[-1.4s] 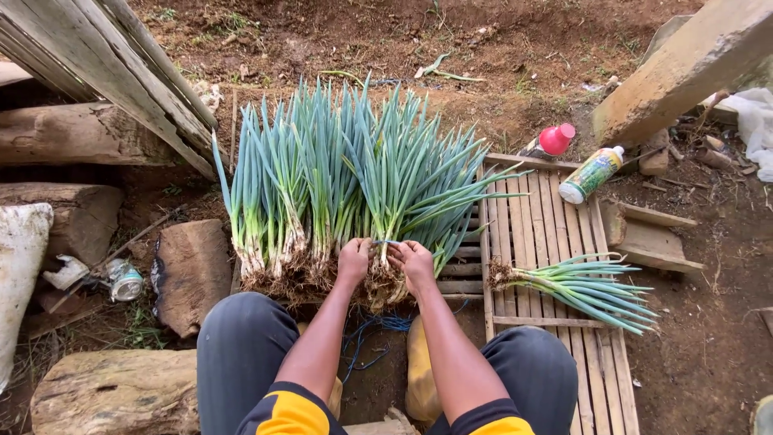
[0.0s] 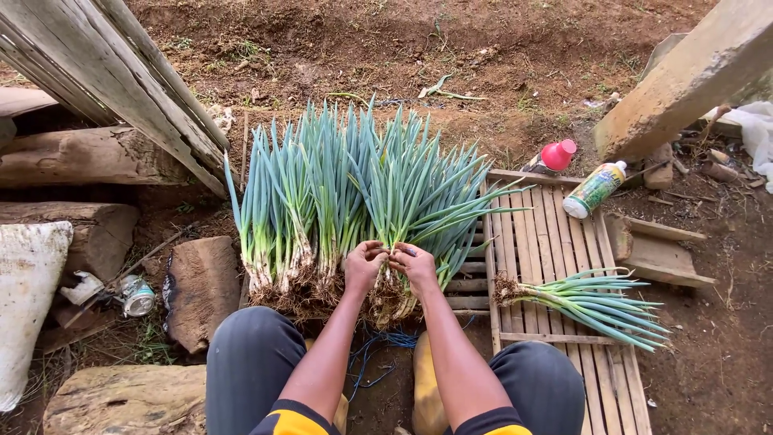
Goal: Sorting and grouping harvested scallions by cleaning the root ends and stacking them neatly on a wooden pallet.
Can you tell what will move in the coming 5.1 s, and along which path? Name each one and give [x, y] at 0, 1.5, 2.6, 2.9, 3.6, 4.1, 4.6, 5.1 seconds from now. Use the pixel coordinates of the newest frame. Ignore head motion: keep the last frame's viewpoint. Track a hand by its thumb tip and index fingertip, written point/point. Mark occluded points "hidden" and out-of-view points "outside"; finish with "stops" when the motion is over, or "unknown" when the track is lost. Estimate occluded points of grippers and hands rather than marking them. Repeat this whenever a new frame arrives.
left hand: [388, 256]/[384, 244] [396, 253]/[395, 251] [382, 259]/[386, 256] [388, 260]/[388, 257] [386, 260]/[387, 260] [390, 259]/[390, 256] [386, 259]/[385, 260] [388, 261]/[389, 263]
right hand: [392, 254]/[395, 244] [394, 257]/[389, 254] [385, 260]/[381, 255] [390, 260]/[387, 255] [386, 257]/[387, 253] [390, 262]/[398, 251] [393, 260]/[397, 254] [395, 261]/[393, 260]

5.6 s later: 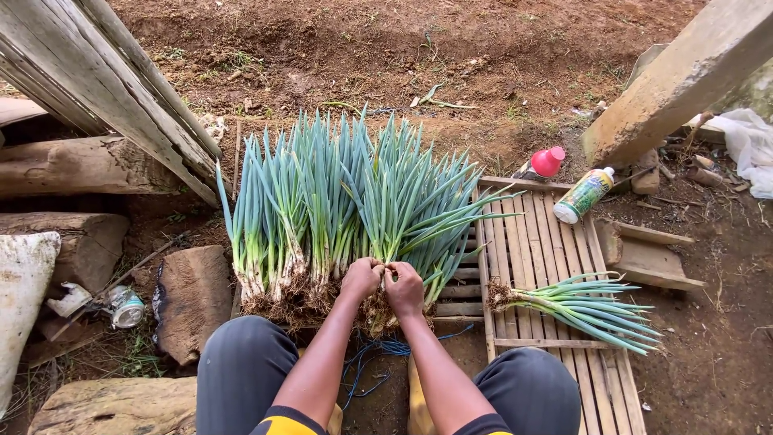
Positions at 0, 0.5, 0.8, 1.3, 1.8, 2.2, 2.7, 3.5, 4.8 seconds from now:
scallion bunch tied with blue string: [394, 217] [391, 218] [392, 218] [391, 217] [392, 218] [392, 218] [397, 213] [444, 211] [454, 217]
left hand: [385, 270]/[385, 271] [386, 267]/[386, 267] [383, 266]/[384, 266] [376, 265]/[377, 266] [376, 265]/[377, 267] [383, 260]/[373, 261] [407, 266]/[396, 260] [422, 279]/[414, 276] [407, 263]/[411, 268]
right hand: [387, 270]/[385, 269] [388, 273]/[388, 272] [390, 273]/[389, 273] [389, 277]/[390, 278] [390, 280]/[389, 281] [390, 270]/[391, 265] [382, 246]/[394, 244] [416, 227]/[412, 229] [420, 228]/[419, 222]

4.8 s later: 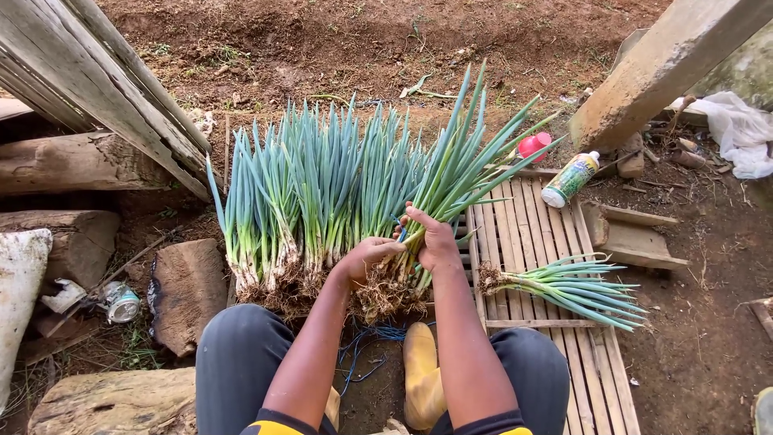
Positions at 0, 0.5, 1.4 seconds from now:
left hand: [396, 247]/[401, 251] [401, 238]/[405, 248] [382, 221]/[399, 244]
right hand: [407, 210]/[406, 205] [409, 209]/[409, 203] [426, 199]/[419, 202]

